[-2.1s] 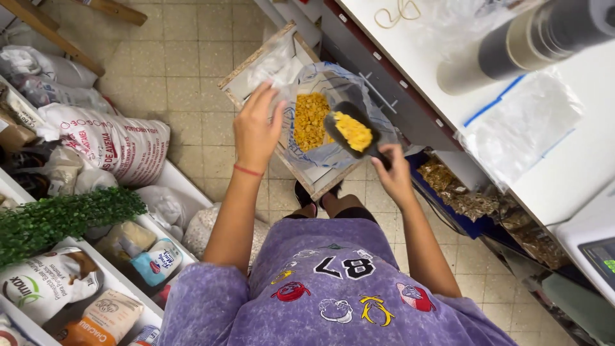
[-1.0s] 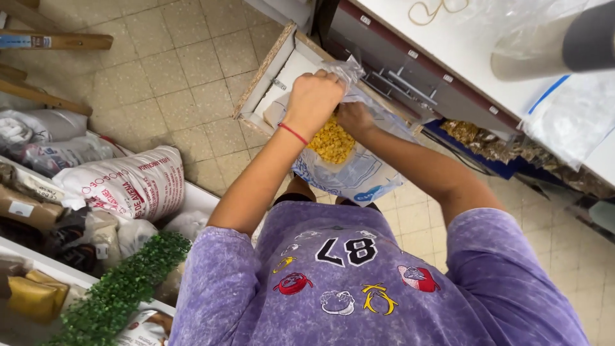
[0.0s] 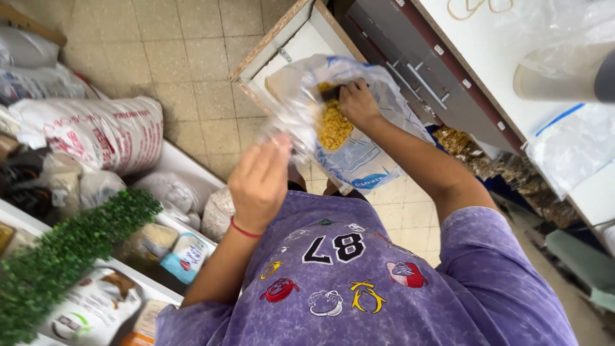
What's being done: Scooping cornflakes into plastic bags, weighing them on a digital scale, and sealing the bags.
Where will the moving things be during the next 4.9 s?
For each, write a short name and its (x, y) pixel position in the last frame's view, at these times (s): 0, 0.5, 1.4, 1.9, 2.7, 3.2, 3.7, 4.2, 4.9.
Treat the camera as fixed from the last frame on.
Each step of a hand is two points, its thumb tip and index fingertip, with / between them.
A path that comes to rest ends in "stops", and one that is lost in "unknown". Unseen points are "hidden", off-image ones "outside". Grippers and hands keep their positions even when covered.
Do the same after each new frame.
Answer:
black plastic scoop: (330, 94) (326, 110) (323, 116) (365, 126) (404, 150) (406, 152) (392, 149) (381, 148) (392, 148)
small clear plastic bag: (293, 130) (375, 187) (366, 169) (329, 122) (355, 141) (361, 133) (353, 135) (344, 144) (351, 150)
left hand: (295, 155)/(290, 141) (365, 191)/(373, 182) (362, 186)/(362, 187) (314, 131)/(322, 132) (341, 147)/(350, 149) (350, 151)/(350, 148) (333, 141)/(343, 146) (334, 147)/(343, 148) (342, 153)/(351, 153)
right hand: (346, 99)/(343, 95) (341, 107)/(332, 105) (346, 122)/(342, 109) (390, 144)/(392, 129) (428, 179)/(436, 168) (429, 183)/(437, 170) (418, 179)/(425, 164) (409, 176)/(413, 160) (428, 168)/(432, 151)

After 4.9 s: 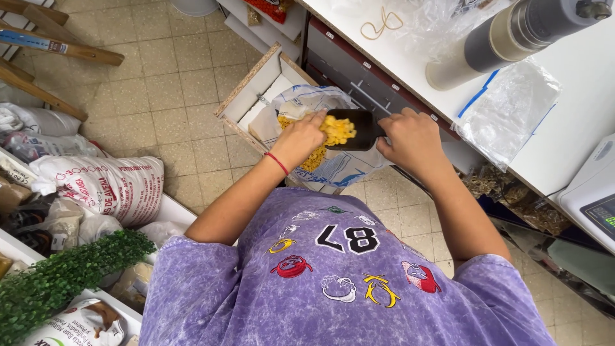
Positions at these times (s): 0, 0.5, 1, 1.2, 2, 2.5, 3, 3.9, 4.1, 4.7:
black plastic scoop: (352, 130) (358, 98) (330, 89) (326, 91) (350, 135) (313, 151) (314, 147) (314, 141) (319, 145) (334, 143)
small clear plastic bag: (319, 136) (326, 134) (332, 137) (331, 135) (294, 124) (277, 125) (291, 120) (287, 116) (289, 112) (295, 109)
left hand: (313, 140)/(320, 140) (324, 143)/(329, 142) (332, 139)/(333, 140) (322, 138)/(333, 132) (283, 128)/(287, 108) (285, 137)/(286, 120) (287, 133)/(286, 108) (290, 133)/(289, 108) (287, 131)/(285, 103) (287, 126)/(294, 93)
right hand: (383, 141)/(384, 128) (350, 131)/(362, 133) (341, 129)/(346, 127) (340, 129)/(348, 126) (379, 142)/(381, 143) (320, 143)/(321, 144) (302, 115)/(306, 119) (314, 141)/(307, 131) (322, 143)/(319, 138) (363, 153)/(360, 137)

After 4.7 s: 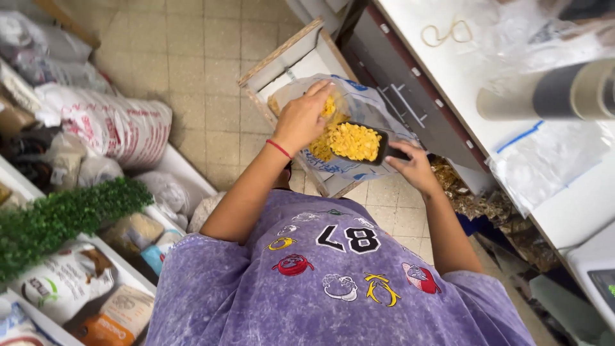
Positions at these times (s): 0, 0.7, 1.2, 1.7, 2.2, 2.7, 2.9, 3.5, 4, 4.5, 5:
black plastic scoop: (358, 143) (388, 133) (404, 124) (400, 139) (389, 125) (409, 136) (381, 125) (341, 127) (336, 128) (334, 145) (359, 149)
small clear plastic bag: (330, 107) (352, 125) (344, 125) (367, 126) (368, 126) (353, 121) (352, 121) (329, 128) (324, 121) (325, 111) (333, 107)
left hand: (317, 124)/(333, 88) (346, 136)/(359, 104) (342, 141)/(354, 107) (356, 153)/(381, 100) (358, 158)/(387, 103) (343, 143)/(369, 87) (339, 142)/(365, 100) (320, 148)/(332, 105) (316, 142)/(321, 98) (316, 136)/(323, 89) (319, 126)/(336, 79)
right hand: (385, 161)/(387, 144) (422, 153)/(425, 137) (420, 162)/(429, 150) (359, 143)/(357, 156) (352, 132)/(346, 146) (353, 154)/(370, 164) (372, 161)/(382, 167) (358, 133)/(357, 134) (338, 126)/(336, 124) (348, 142)/(347, 138) (384, 160)/(386, 150)

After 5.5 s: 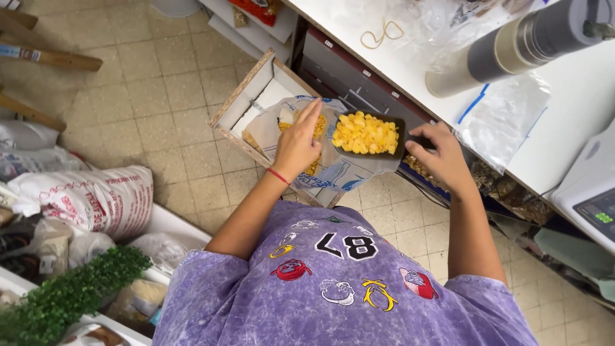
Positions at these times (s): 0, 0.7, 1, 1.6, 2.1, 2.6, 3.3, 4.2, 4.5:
black plastic scoop: (370, 136) (363, 135) (374, 154) (313, 155) stops
small clear plastic bag: (316, 125) (330, 130) (330, 131) (365, 151) (451, 224) (499, 269) (495, 261) (500, 258) (529, 272)
left hand: (311, 142)/(320, 103) (321, 148)/(333, 111) (317, 148)/(332, 111) (357, 179)/(403, 134) (454, 257)/(499, 214) (521, 316)/(567, 269) (521, 309)/(584, 279) (522, 261)/(589, 258) (566, 323)/(571, 308)
right hand: (405, 144)/(407, 137) (392, 142)/(403, 139) (394, 168)/(404, 166) (360, 150)/(339, 148) (462, 206)/(446, 195) (500, 254)/(482, 246) (444, 261)/(440, 266) (499, 257)/(469, 221) (517, 269)/(493, 227)

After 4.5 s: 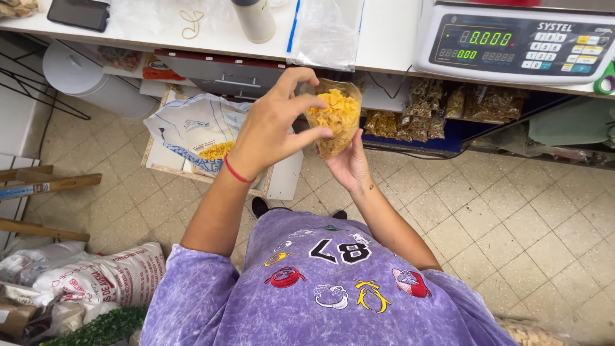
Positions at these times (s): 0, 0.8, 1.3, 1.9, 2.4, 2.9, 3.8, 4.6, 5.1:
small clear plastic bag: (335, 117) (344, 95) (342, 90) (368, 98) (397, 110) (521, 1) outside outside outside
left hand: (331, 128)/(321, 110) (370, 109)/(310, 57) (370, 116)/(296, 61) (380, 123)/(336, 57) (407, 151)/(382, 57) (531, 46)/outside outside outside outside
right hand: (359, 131)/(336, 111) (349, 141)/(361, 110) (377, 128)/(376, 119) (349, 143)/(361, 115) (373, 157)/(385, 128) (470, 62)/(506, 19) outside outside outside

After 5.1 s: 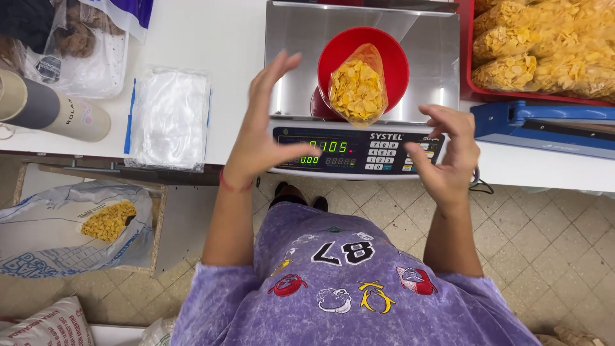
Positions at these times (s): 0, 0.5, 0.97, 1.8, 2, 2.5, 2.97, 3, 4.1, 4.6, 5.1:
small clear plastic bag: (358, 88) (364, 76) (373, 50) (83, 234) (71, 253) (87, 250) (71, 257) (65, 259) (296, 112) (370, 58) (356, 88)
left hand: (324, 152)/(285, 56) (351, 119)/(377, 33) (369, 92)/outside (99, 242)/(39, 211) (63, 248)/(49, 224) (35, 249)/(60, 236) (35, 257)/(49, 242) (33, 259)/(40, 244) (329, 180)/(271, 49) (394, 109)/outside (345, 158)/(350, 31)
right hand: (408, 139)/(428, 110) (358, 106)/(385, 58) (372, 85)/(400, 40) (96, 236)/(81, 201) (41, 241)/(40, 224) (64, 232)/(86, 221) (47, 242)/(48, 233) (41, 242)/(41, 234) (329, 189)/(303, 79) (408, 69)/outside (451, 135)/(441, 57)

